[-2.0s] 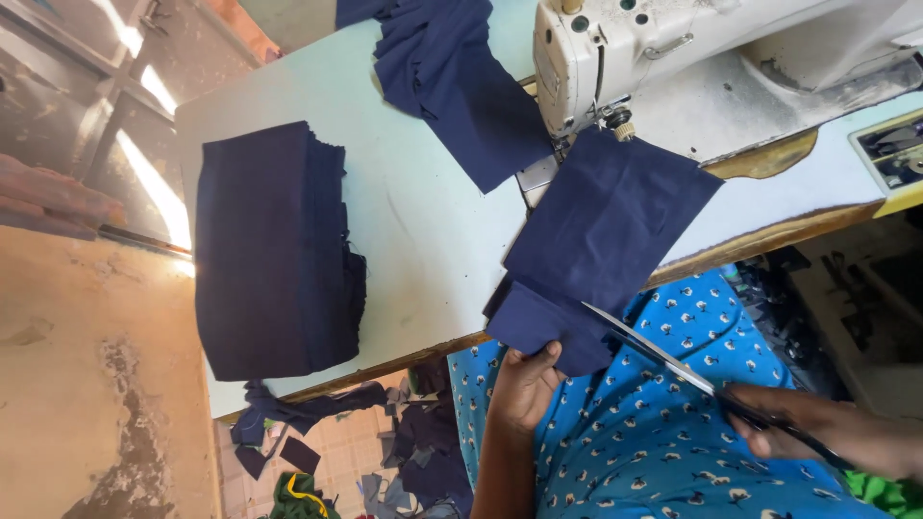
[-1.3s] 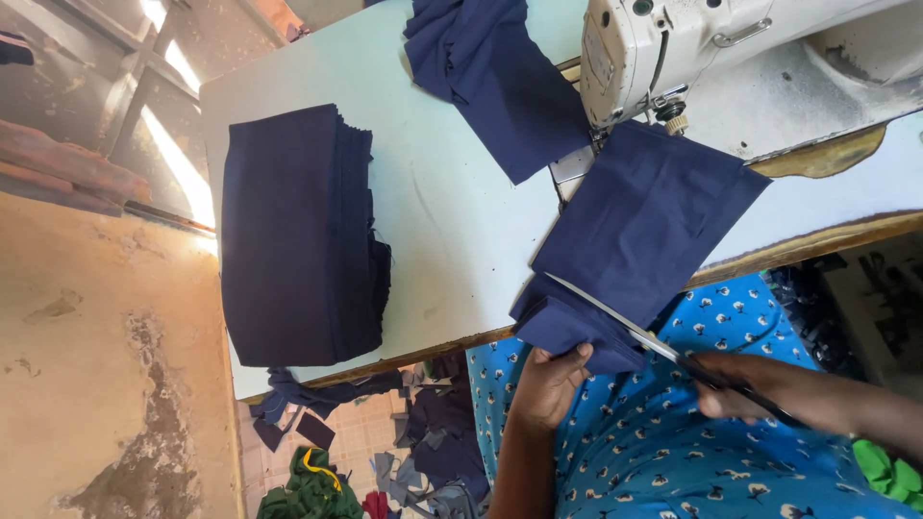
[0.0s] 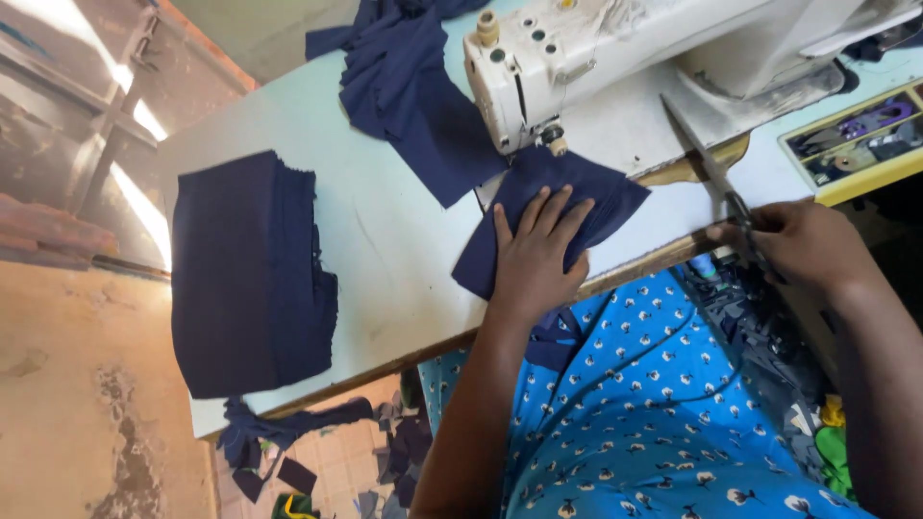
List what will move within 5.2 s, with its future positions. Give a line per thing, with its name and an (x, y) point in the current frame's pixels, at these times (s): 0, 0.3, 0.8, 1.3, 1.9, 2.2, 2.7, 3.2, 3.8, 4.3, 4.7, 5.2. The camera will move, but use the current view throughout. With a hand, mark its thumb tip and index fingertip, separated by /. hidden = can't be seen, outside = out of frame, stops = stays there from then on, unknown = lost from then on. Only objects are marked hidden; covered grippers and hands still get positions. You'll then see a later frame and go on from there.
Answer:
black-handled scissors: (721, 187) (693, 141) (679, 109) (671, 117) stops
folded navy fabric bundle: (548, 219) (514, 262) (367, 271) (375, 272) stops
navy fabric strip: hidden hidden hidden hidden (546, 292) (570, 324) (559, 347) (593, 371) (506, 305) (537, 304) (534, 299) (524, 265)
left hand: (582, 259)/(589, 210) (538, 294)/(544, 253) (392, 277)/(388, 268) (401, 325)/(403, 328) (564, 313)/(558, 316) (517, 302)/(503, 305) (590, 334)/(585, 322) (620, 319)/(620, 312) (460, 181)/(453, 168) (505, 186)/(517, 177) (547, 213)/(523, 176) (524, 239)/(532, 208)
right hand: (710, 235)/(743, 252) (698, 197)/(726, 184) (684, 147)/(693, 118) (671, 180)/(678, 154) (570, 316)/(566, 313) (625, 307)/(604, 297) (611, 311)/(607, 330) (667, 364)/(588, 242) (553, 386)/(533, 375) (556, 373)/(543, 363) (552, 358)/(537, 350) (546, 329)/(533, 327)

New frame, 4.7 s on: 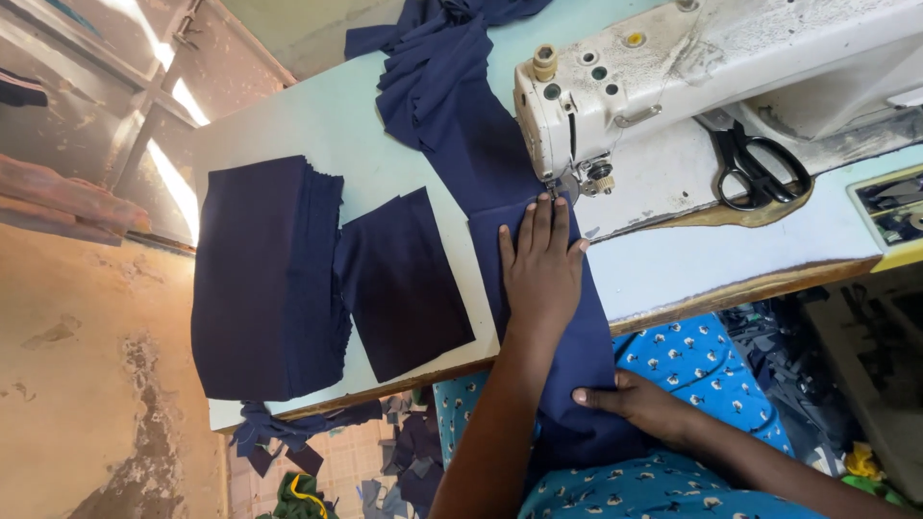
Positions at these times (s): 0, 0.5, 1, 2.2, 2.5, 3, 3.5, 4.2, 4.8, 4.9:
navy fabric strip: (562, 334) (556, 300) (542, 259) (499, 179) stops
navy fabric strip: hidden hidden hidden hidden hidden (587, 375) (619, 409) (607, 412) (537, 362) (535, 352)
left hand: (584, 244)/(563, 203) (558, 270)/(569, 239) (562, 282)/(560, 246) (448, 359)/(440, 352) (430, 350)/(437, 350) (586, 393)/(576, 365) (583, 398)/(556, 383) (588, 395)/(583, 376) (533, 317)/(550, 260) (513, 246)/(531, 204)
right hand: (575, 396)/(559, 382) (572, 366)/(558, 358) (575, 358)/(570, 395) (558, 401)/(559, 421) (566, 416)/(562, 436) (600, 407)/(598, 394) (651, 394)/(663, 416) (657, 405)/(649, 376) (596, 428)/(554, 369) (581, 438)/(547, 375)

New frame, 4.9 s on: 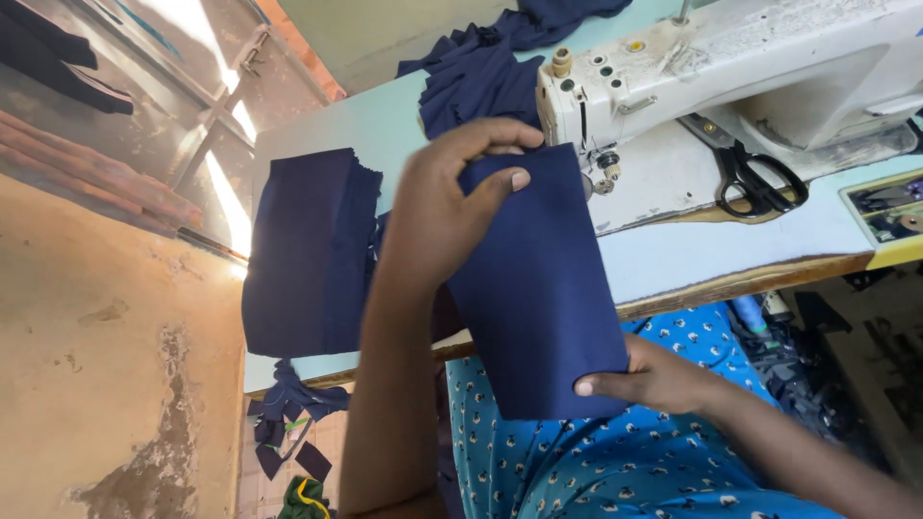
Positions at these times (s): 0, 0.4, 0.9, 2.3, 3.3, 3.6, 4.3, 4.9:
navy fabric strip: (541, 281) (572, 328) (571, 309) (537, 194) (503, 157) stops
navy fabric strip: hidden hidden hidden hidden hidden (437, 275) (577, 320) (667, 371)
left hand: (525, 176)/(540, 141) (555, 221)/(572, 198) (597, 230)/(576, 193) (548, 180)/(544, 165) (462, 329)/(449, 310) (451, 300)/(460, 303) (628, 341)/(615, 344) (660, 363)/(641, 346)
right hand: (581, 382)/(553, 337) (591, 389)/(576, 368) (582, 360)/(567, 346) (589, 329)/(574, 354) (555, 366)/(550, 385) (544, 354)/(536, 372) (622, 343)/(627, 357) (642, 351)/(657, 353)

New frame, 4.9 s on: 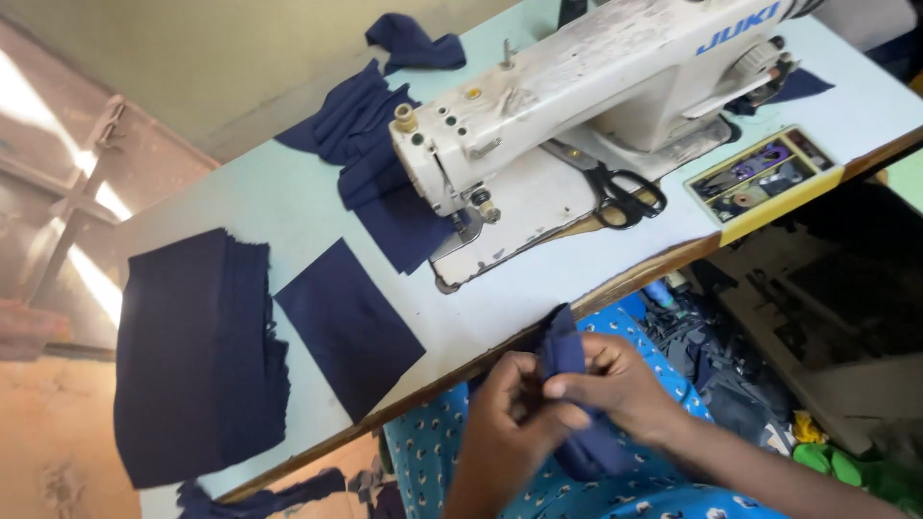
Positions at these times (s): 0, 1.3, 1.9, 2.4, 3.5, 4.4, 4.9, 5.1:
navy fabric strip: (577, 396) (479, 356) (482, 339) (463, 307) (418, 228) (401, 227) stops
left hand: (566, 394)/(548, 379) (453, 250)/(450, 238) (487, 263)/(463, 232) (470, 283)/(473, 246) (432, 221)/(421, 192) (200, 378)/(192, 379) (148, 386)/(169, 386) (117, 414)/(153, 392)
right hand: (552, 381)/(567, 378) (513, 421)/(499, 409) (506, 403)/(492, 389) (499, 371)/(489, 369) (507, 358)/(497, 389) (472, 423)/(471, 444) (492, 403)/(488, 420) (475, 387)/(462, 360)

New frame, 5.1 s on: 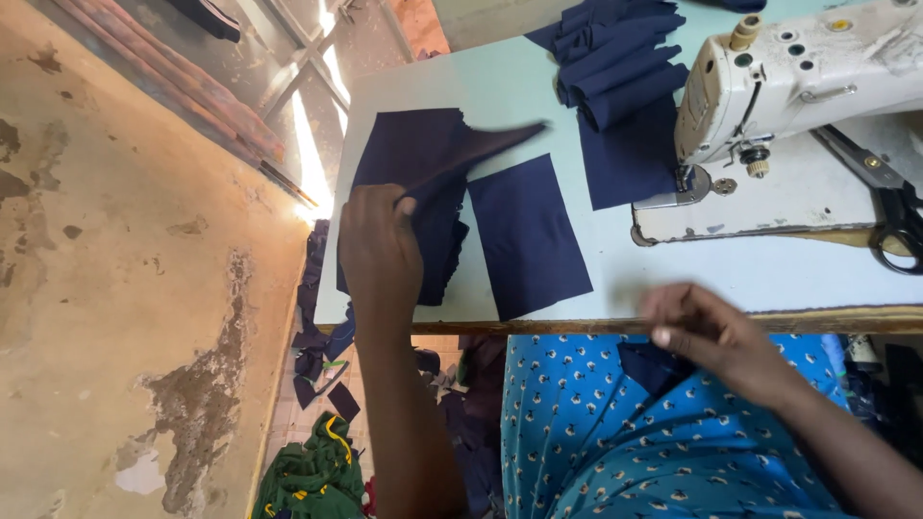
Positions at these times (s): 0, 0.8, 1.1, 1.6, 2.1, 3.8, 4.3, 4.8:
black-handled scissors: (888, 187) (888, 187) (906, 192) outside (796, 458) (792, 444) (743, 425) (696, 406)
folded navy fabric panel: (440, 173) (708, 258) (696, 248) (686, 247) (689, 251) (677, 253) (650, 256) (623, 258)
left hand: (404, 205)/(409, 206) (617, 224)/(611, 226) (561, 287)/(562, 304) (616, 293)/(635, 315) (623, 300)/(649, 329) (630, 316)/(638, 336) unknown
right hand: (658, 336)/(652, 306) (834, 212)/(848, 212) (905, 247)/(907, 215) (908, 383)/outside outside (874, 502)/(826, 507) unknown

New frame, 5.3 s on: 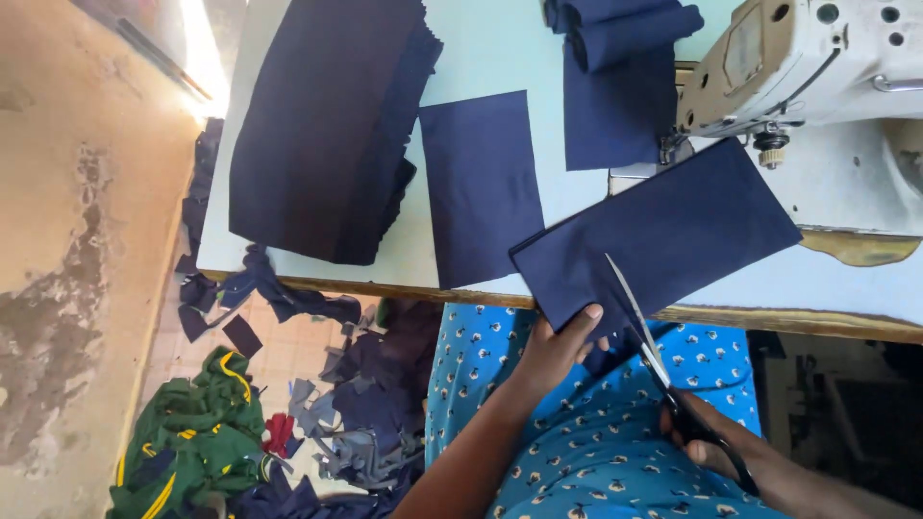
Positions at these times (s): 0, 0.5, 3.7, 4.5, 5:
black-handled scissors: (663, 382) (704, 404) (714, 409) (721, 431) (689, 396)
folded navy fabric panel: (656, 238) (712, 248) stops
left hand: (599, 308)/(603, 331) (640, 320)/(645, 335) (604, 314)/(624, 316) (605, 321)/(611, 314) (602, 320)/(610, 305)
right hand: (692, 426)/(667, 382) (694, 449)/(727, 469) (755, 475)/(721, 465) (747, 490)/(717, 490) (705, 445)/(676, 418)

